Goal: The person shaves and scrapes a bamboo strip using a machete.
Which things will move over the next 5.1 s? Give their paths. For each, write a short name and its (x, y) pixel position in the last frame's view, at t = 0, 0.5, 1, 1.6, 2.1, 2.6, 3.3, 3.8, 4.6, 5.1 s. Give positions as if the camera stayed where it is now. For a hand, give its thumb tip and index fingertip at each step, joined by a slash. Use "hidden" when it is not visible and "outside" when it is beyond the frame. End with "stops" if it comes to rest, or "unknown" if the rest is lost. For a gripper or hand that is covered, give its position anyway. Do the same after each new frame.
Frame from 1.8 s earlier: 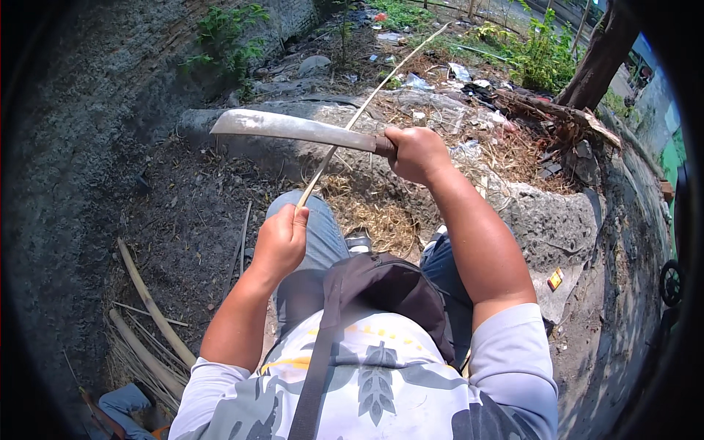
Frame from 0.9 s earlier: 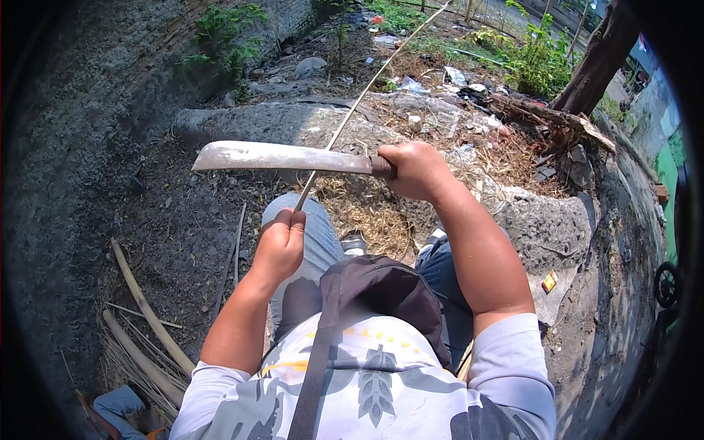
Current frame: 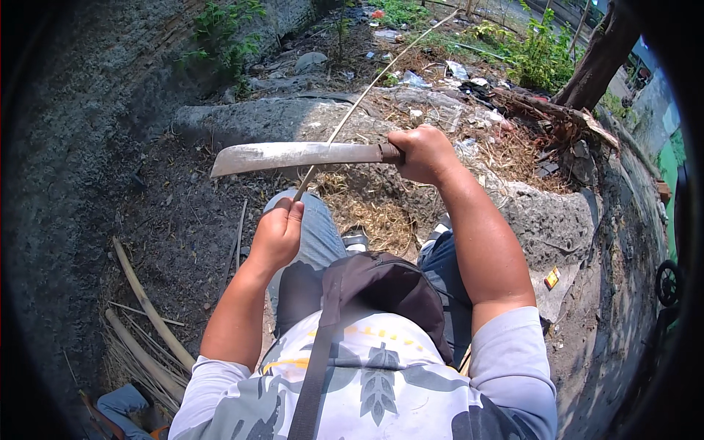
machete with brown handle: (313, 153) (316, 140) (310, 169) (303, 144) (316, 133) (355, 89) (329, 122) (309, 161) (302, 181) (301, 168)
long thin bamboo strip: (337, 132) (338, 128) (341, 144) (328, 125) (330, 126) (333, 130) (326, 134) (335, 141) (339, 150) (337, 149)
left hand: (300, 203)/(296, 214) (297, 208)/(294, 220) (302, 215)/(296, 229) (301, 204)/(297, 219) (295, 208)/(294, 224) (291, 218)/(289, 232) (282, 224)/(292, 242) (295, 218)/(302, 238) (309, 215)/(315, 238) (306, 215)/(314, 235)
right hand: (394, 158)/(397, 152) (402, 155)/(402, 148) (397, 171)/(393, 163) (376, 167)/(384, 154) (393, 152)/(398, 145) (412, 143)/(418, 138) (408, 158)/(405, 149) (399, 170)/(396, 162) (388, 182)/(389, 174) (388, 176)/(389, 167)

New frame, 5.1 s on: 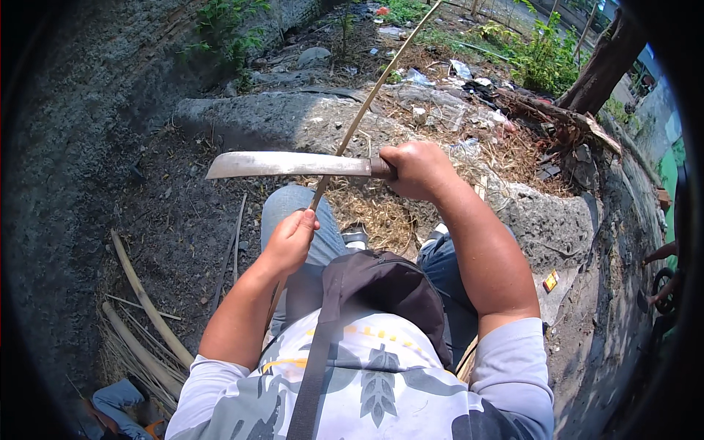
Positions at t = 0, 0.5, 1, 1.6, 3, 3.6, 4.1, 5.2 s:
machete with brown handle: (306, 164) (303, 176) (303, 179) (317, 151) (316, 162) (303, 184) (302, 198) (324, 153)
long thin bamboo strip: (343, 145) (342, 151) (345, 147) (348, 143) (344, 150) (343, 154) (344, 160) (338, 147)
left hand: (310, 211)/(317, 232) (302, 221)/(302, 238) (307, 213)/(306, 230) (298, 224)/(303, 242) (289, 234)/(296, 254) (300, 228)/(307, 249) (300, 233)/(307, 251) (287, 245)/(293, 261)
right hand: (394, 175)/(396, 166) (392, 178)/(392, 169) (392, 178)/(393, 169) (404, 170)/(406, 162) (397, 171)/(399, 164) (384, 186)/(390, 176) (384, 188)/(386, 179) (400, 174)/(403, 165)

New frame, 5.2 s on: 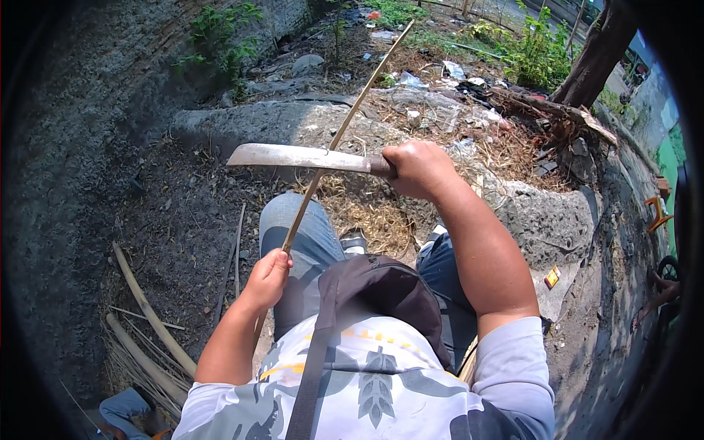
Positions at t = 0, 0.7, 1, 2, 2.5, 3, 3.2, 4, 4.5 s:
machete with brown handle: (317, 158) (315, 138) (350, 105) (306, 177) (317, 159) (410, 83) (368, 99) (332, 125) (363, 100)
long thin bamboo strip: (330, 152) (317, 152) (326, 153) (333, 149) (333, 152) (332, 163) (329, 154) (307, 155) (313, 165)
left hand: (284, 251)/(291, 267) (276, 253)/(281, 267) (281, 253)/(282, 267) (288, 243)/(289, 254) (288, 246)/(287, 258) (276, 257)/(272, 269) (281, 249)/(277, 261) (261, 263)/(264, 277) (255, 277)/(260, 292)
right hand: (393, 175)/(395, 166) (391, 169)/(396, 160) (419, 154)/(419, 146) (393, 179)/(391, 172) (396, 175)/(397, 168) (427, 141)/(435, 138) (410, 152)/(417, 146) (401, 162)/(405, 153) (415, 154)/(419, 146)

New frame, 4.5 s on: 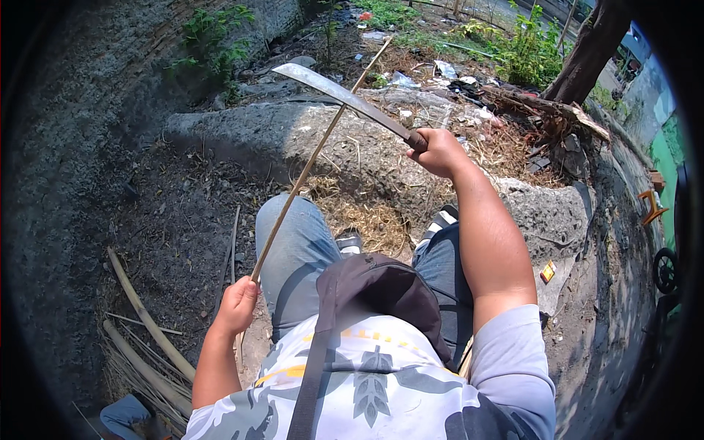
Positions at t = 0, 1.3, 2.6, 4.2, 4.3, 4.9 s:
machete with brown handle: (355, 102) (376, 113) (358, 110) (350, 116) (351, 116) (327, 157)
long thin bamboo strip: (307, 167) (319, 186) (319, 186) (317, 177) (317, 177) (320, 187)
left hand: (252, 281)/(257, 295) (258, 284)/(264, 302) (270, 292)/(260, 295) (269, 281)/(275, 291) (269, 279)/(275, 290) (260, 283)/(260, 299)
right hand: (407, 154)/(411, 146) (425, 156)/(429, 147) (425, 149)/(427, 139) (412, 150)/(421, 139) (414, 150)/(423, 139) (409, 157)/(409, 152)

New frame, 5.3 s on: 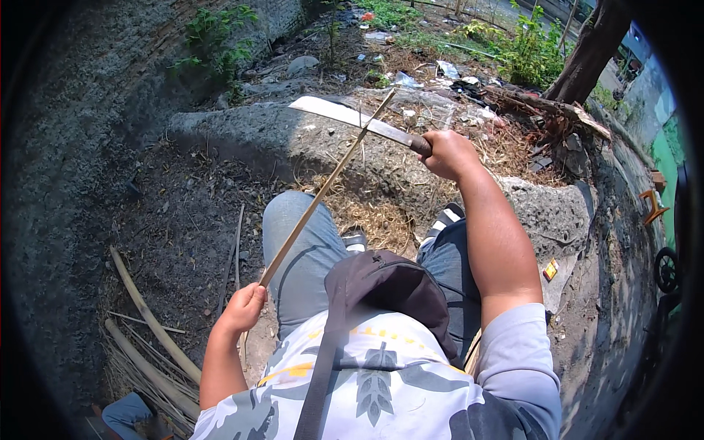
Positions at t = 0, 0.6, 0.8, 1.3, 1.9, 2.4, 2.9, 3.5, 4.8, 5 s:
machete with brown handle: (365, 123) (331, 192) (384, 95) (360, 129) (399, 110) (338, 146) (481, 109) (478, 110) (483, 78) (478, 74)
long thin bamboo strip: (323, 190) (332, 181) (319, 194) (323, 193) (329, 191) (319, 174) (261, 167) (293, 155) (327, 162) (327, 162)
left hand: (263, 286)/(264, 302) (271, 277)/(273, 292) (247, 285)/(248, 303) (269, 291)/(271, 305) (260, 285)/(255, 297) (261, 278)/(261, 293) (233, 287)/(237, 305) (259, 270)/(259, 285) (271, 269)/(278, 284) (273, 268)/(279, 281)
right hand: (428, 157)/(430, 151) (402, 179)/(401, 172) (440, 143)/(440, 137) (415, 169)/(421, 158) (449, 149)/(451, 142) (401, 173)/(408, 161) (464, 140)/(469, 146) (459, 130)/(462, 137) (457, 117)/(462, 128) (455, 116)/(461, 126)

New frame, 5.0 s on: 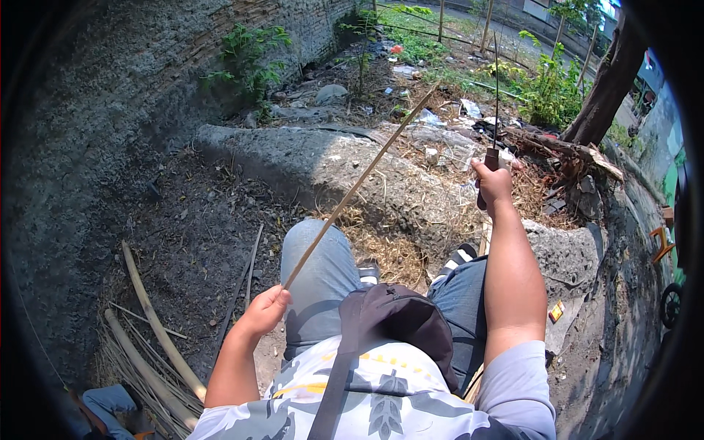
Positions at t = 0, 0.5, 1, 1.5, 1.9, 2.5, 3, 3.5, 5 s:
machete with brown handle: (496, 119) (475, 113) (435, 115) (348, 174) (335, 195) (349, 182) (345, 190) (330, 222) (387, 140)
long thin bamboo strip: (349, 196) (344, 196) (324, 189) (323, 180) (346, 178) (369, 177) (368, 184) (368, 189) (335, 188)
left hand: (287, 291)/(290, 305) (283, 292)/(287, 305) (277, 287)/(281, 301) (287, 269)/(291, 280) (316, 246)/(318, 261) (331, 246)/(331, 259) (323, 255)/(320, 265) (319, 261)/(317, 269) (276, 272)/(274, 281)
right hand: (472, 159)/(477, 170) (467, 168)/(475, 171) (457, 177)/(466, 174) (418, 202)/(424, 193) (416, 214)/(412, 205) (424, 209)/(419, 199) (420, 208)/(417, 201) (405, 224)/(401, 215) (435, 191)/(436, 184)

